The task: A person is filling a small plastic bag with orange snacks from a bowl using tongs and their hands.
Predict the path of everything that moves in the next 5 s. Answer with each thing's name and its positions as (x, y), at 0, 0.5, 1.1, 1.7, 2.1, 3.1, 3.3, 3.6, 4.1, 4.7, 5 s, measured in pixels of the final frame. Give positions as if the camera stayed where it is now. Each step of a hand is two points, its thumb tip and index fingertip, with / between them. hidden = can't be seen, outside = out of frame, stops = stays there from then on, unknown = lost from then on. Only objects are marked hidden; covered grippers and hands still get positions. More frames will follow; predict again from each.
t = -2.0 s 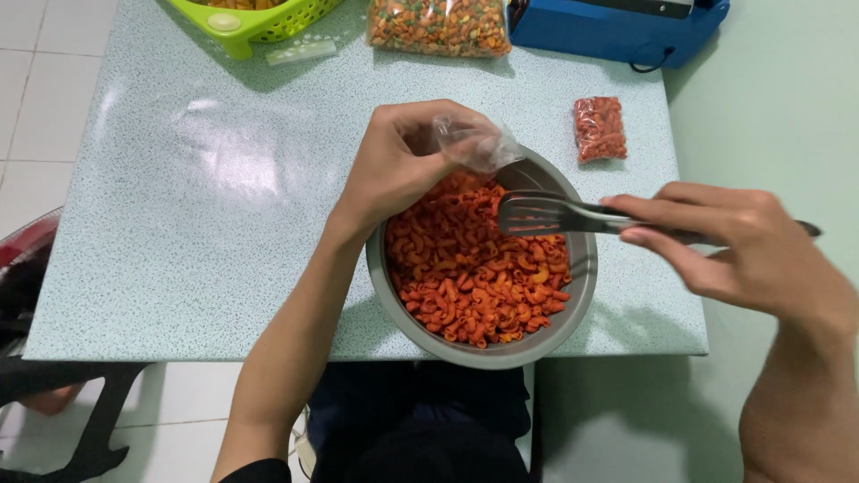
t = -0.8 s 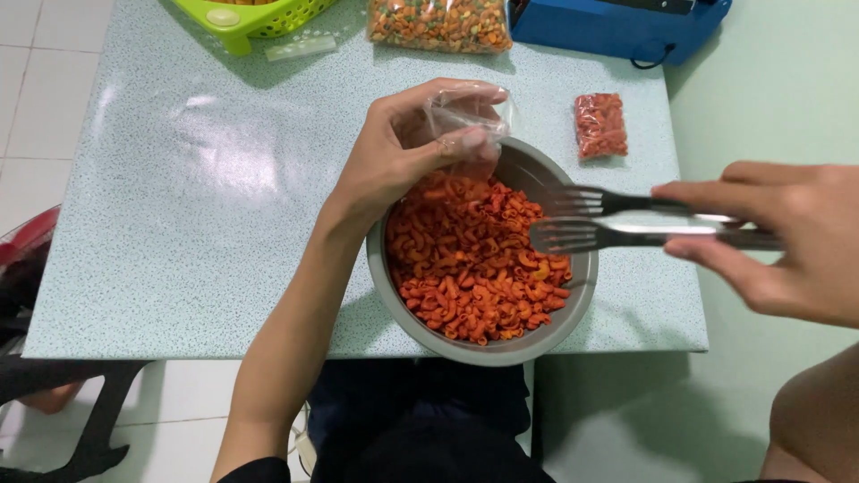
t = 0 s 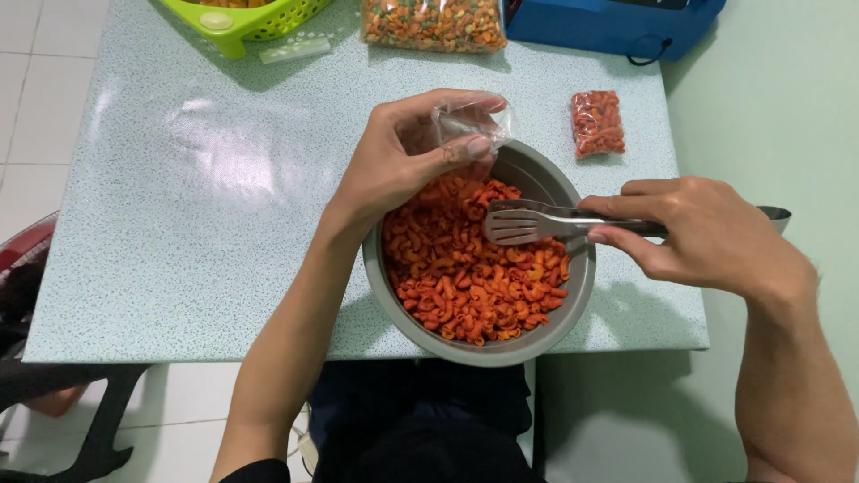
metal tongs: (620, 223) (664, 141) (635, 136) (609, 223) (594, 219) (616, 157) (678, 138) (578, 218) (559, 218) stops
small clear plastic bag: (467, 141) (473, 157) (480, 161) (461, 144) (460, 139) (477, 171) (476, 157) (447, 154) (467, 149) (512, 54) (498, 67)
left hand: (488, 148)/(501, 105) (494, 174)/(508, 125) (495, 183)/(508, 134) (482, 141)/(495, 107) (482, 141)/(495, 106) (497, 189)/(514, 140) (490, 173)/(509, 123) (456, 137)/(485, 106) (476, 157)/(494, 114) (480, 140)/(483, 95) (469, 123)/(467, 97)
right hand: (593, 235)/(577, 206) (669, 160)/(645, 116) (640, 158)/(624, 103) (575, 242)/(563, 199) (562, 234)/(549, 206) (624, 191)/(614, 120) (695, 180)/(702, 101) (557, 246)/(543, 190) (480, 189)/(481, 152) (489, 116)/(501, 93) (475, 145)/(483, 96)

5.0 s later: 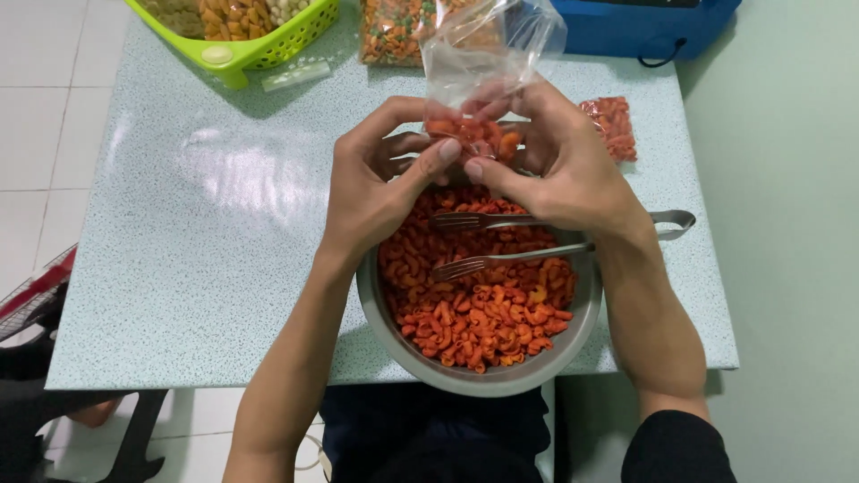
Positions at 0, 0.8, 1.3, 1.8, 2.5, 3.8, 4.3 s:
small clear plastic bag: (486, 87) (462, 119) (466, 94) (475, 97) (479, 117) (482, 212) (479, 215)
left hand: (458, 146)/(455, 119) (464, 174)/(461, 125) (469, 177)/(466, 131) (471, 175)/(465, 130) (468, 171)/(466, 125) (470, 210)/(486, 214) (491, 232)/(500, 213)
right hand: (467, 166)/(472, 117) (469, 183)/(466, 132) (478, 161)/(489, 146) (479, 154)/(486, 135) (480, 155)/(487, 130) (507, 224)/(501, 190) (513, 218)/(487, 208)

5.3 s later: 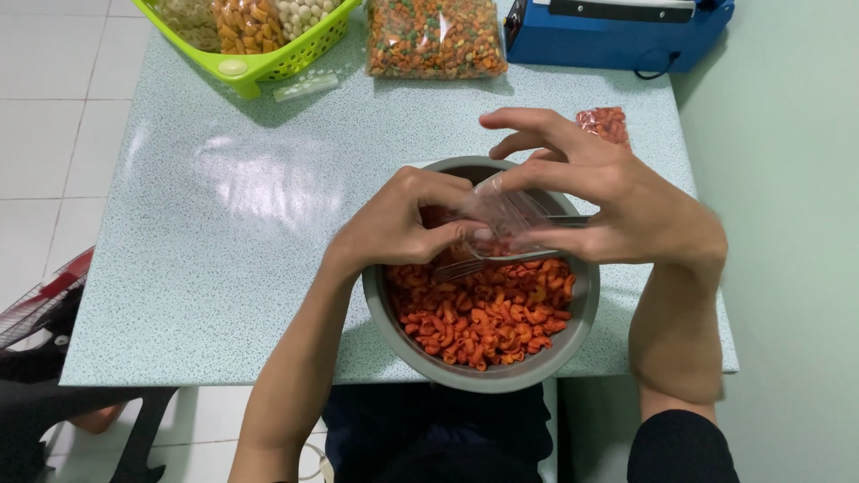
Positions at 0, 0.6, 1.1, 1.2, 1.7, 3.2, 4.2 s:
metal tongs: (556, 237) (556, 237) (556, 237) (556, 237) (556, 237) (556, 237) (566, 214)
small clear plastic bag: (497, 215) (484, 193) (467, 213) (480, 216) (485, 217) (477, 178) (429, 138)
left hand: (491, 233)/(503, 230) (485, 233)/(495, 193) (461, 180)/(471, 176) (460, 201)/(476, 196) (442, 205)/(447, 200) (477, 194)/(486, 192) (447, 161)/(460, 144)
right hand: (515, 240)/(485, 194) (509, 187)/(521, 158) (497, 197)/(486, 205) (503, 195)/(489, 203) (527, 231)/(518, 224) (550, 196)/(535, 156) (537, 234)/(532, 191)

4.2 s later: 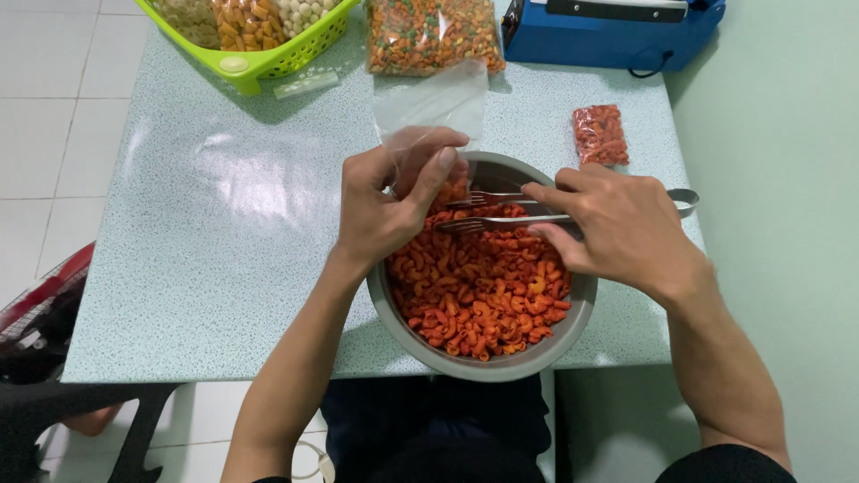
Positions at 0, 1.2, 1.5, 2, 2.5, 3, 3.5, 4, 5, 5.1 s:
metal tongs: (564, 209) (693, 150) (620, 154) (633, 156) (657, 222) (591, 233) (602, 237) (676, 188) (611, 163) (621, 160)
small clear plastic bag: (432, 134) (464, 177) (462, 187) (474, 192) (476, 189) (461, 179) (454, 170) (466, 182) (455, 191) (458, 189)
left hand: (450, 157)/(462, 141) (479, 195)/(475, 174) (479, 202)/(481, 179) (470, 207)/(491, 166) (485, 225)/(498, 174) (466, 186)/(474, 174) (465, 174)/(475, 170) (483, 200)/(473, 186) (481, 211)/(477, 183) (478, 210)/(479, 175)
right hand: (536, 229)/(531, 188) (695, 176)/(688, 124) (628, 181)/(618, 125) (611, 184)/(588, 126) (633, 247)/(626, 196) (572, 250)/(560, 214) (578, 254)/(564, 221) (673, 214)/(657, 160) (606, 194)/(589, 131) (624, 193)/(611, 123)

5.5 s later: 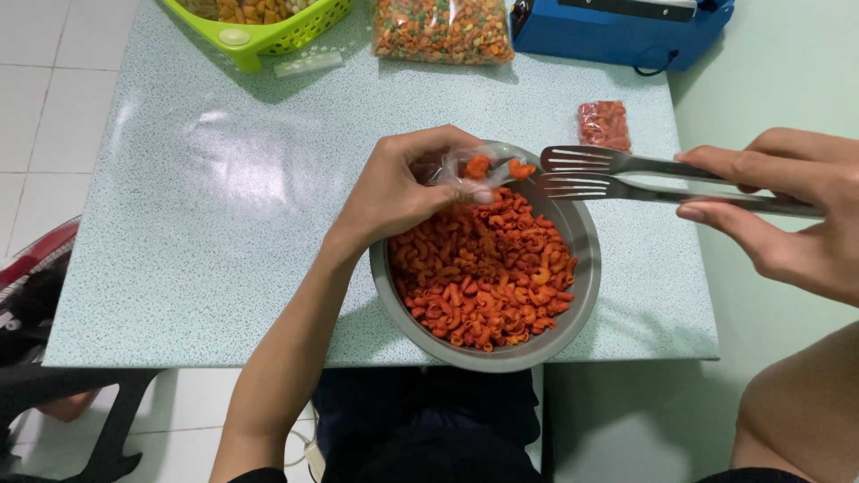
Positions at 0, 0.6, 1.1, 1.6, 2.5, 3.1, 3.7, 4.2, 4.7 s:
metal tongs: (682, 184) (684, 155) (616, 212) (636, 209) (634, 151) (581, 223) (581, 236) stops
small clear plastic bag: (481, 169) (476, 169) (467, 161) (465, 161) (469, 182) (474, 179) (474, 163) (481, 168) (476, 159)
left hand: (490, 199)/(489, 164) (487, 198)/(495, 155) (470, 161)/(486, 142) (473, 161)/(485, 151) (489, 201)/(487, 162) (484, 208)/(486, 161) (487, 204)/(456, 128) (485, 196)/(463, 158) (474, 176)/(463, 149)
right hand: (686, 208)/(682, 149) (689, 193)/(689, 133) (581, 230)/(577, 190) (609, 231)/(598, 190) (646, 184)/(635, 109) (564, 244)/(549, 199) (496, 134)/(510, 143) (498, 148)/(504, 133) (502, 131)/(509, 82)

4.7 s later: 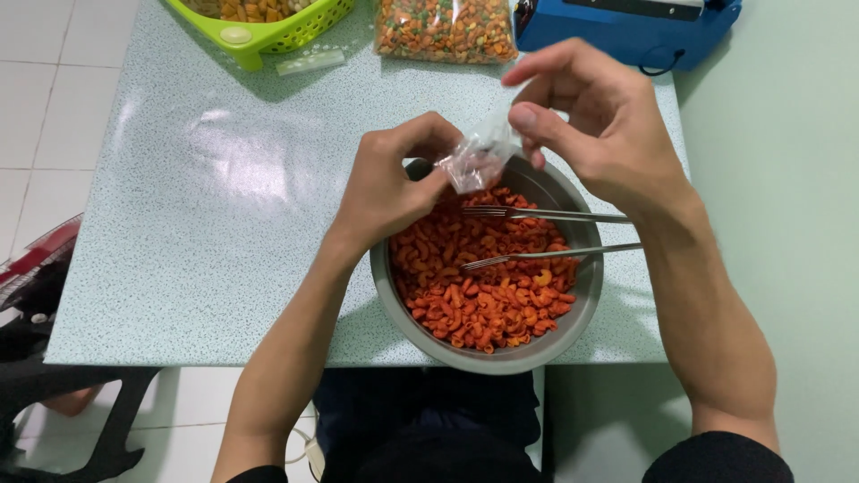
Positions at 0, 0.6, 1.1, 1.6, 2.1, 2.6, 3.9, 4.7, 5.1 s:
small clear plastic bag: (481, 156) (515, 77) (500, 111) (500, 173) (471, 167) (474, 157) (479, 174) (453, 192) (453, 190)
left hand: (478, 172)/(467, 145) (500, 142)/(488, 111) (486, 167)/(493, 130) (488, 212)/(495, 126) (470, 131)/(461, 139) (428, 133)/(442, 140) (482, 158)/(464, 175) (468, 146)/(459, 182) (422, 157)/(419, 136)
right hand: (507, 127)/(515, 78) (494, 148)/(503, 84) (512, 175)/(539, 85) (530, 100)/(534, 115) (512, 144)/(522, 132) (537, 107)/(537, 129) (511, 110)/(539, 85) (489, 211)/(464, 201) (488, 226)/(489, 208)

